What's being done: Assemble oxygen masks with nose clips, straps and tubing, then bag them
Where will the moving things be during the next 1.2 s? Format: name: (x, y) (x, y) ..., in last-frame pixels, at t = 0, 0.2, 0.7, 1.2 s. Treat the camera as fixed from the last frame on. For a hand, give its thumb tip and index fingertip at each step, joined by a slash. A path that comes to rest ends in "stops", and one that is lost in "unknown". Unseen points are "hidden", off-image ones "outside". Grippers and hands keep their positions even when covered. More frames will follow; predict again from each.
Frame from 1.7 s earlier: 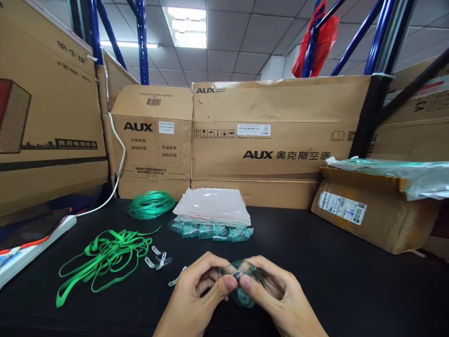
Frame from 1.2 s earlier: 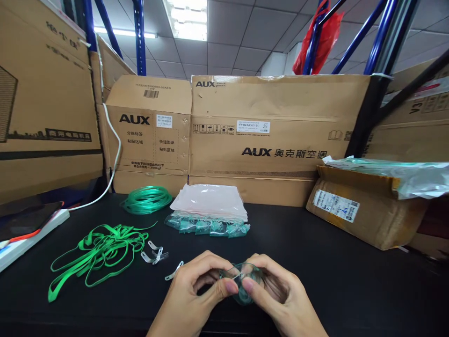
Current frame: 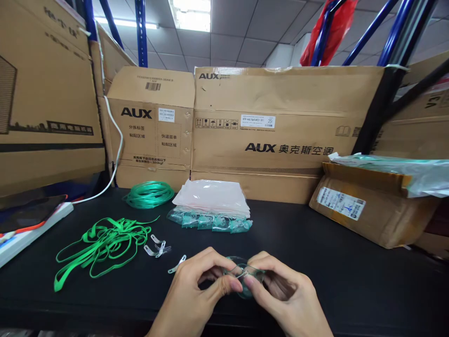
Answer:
right hand: (242, 274)/(245, 282) (243, 276)/(245, 283) (245, 282)/(247, 289) (244, 289)/(246, 294)

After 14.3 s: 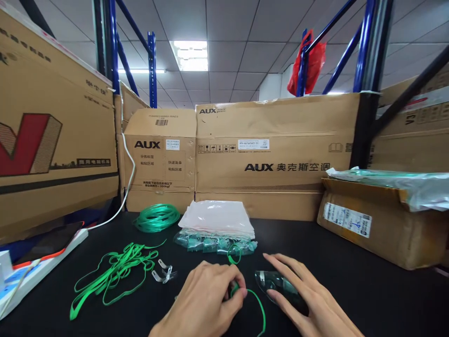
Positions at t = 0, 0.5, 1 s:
green elastic strap: (246, 290) (241, 291) (238, 281)
left hand: (242, 287)/(243, 291) (239, 293)/(244, 291) (261, 298)/(269, 291)

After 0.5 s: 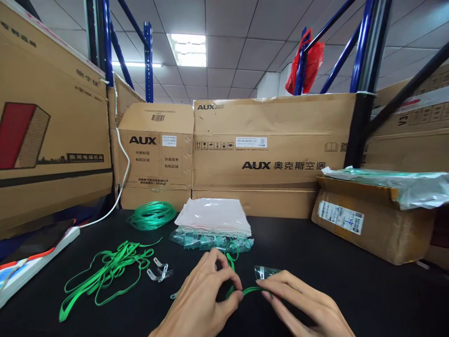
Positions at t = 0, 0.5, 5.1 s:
clear green oxygen mask: (277, 284) (279, 287) (267, 286)
green elastic strap: (239, 288) (235, 278) (242, 296)
left hand: (236, 291)/(242, 289) (259, 295)/(266, 289) (237, 276)/(243, 279)

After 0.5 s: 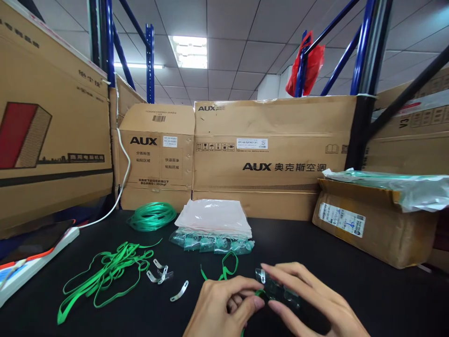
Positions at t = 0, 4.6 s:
clear green oxygen mask: (279, 290) (267, 289)
green elastic strap: (235, 281) (242, 299)
left hand: (259, 298)/(267, 292) (238, 278)/(243, 281)
right hand: (273, 292)/(262, 261) (260, 303)/(259, 279)

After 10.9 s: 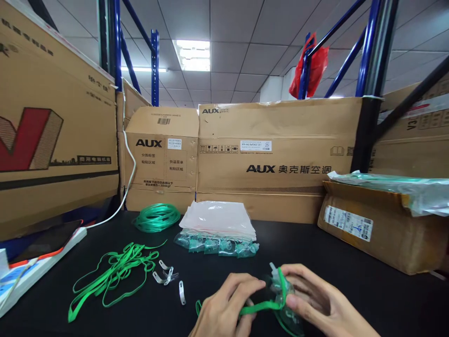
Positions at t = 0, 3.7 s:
clear green oxygen mask: (286, 300) (329, 279)
green elastic strap: (261, 306) (291, 280)
right hand: (283, 290)/(280, 281) (320, 283)/(307, 260)

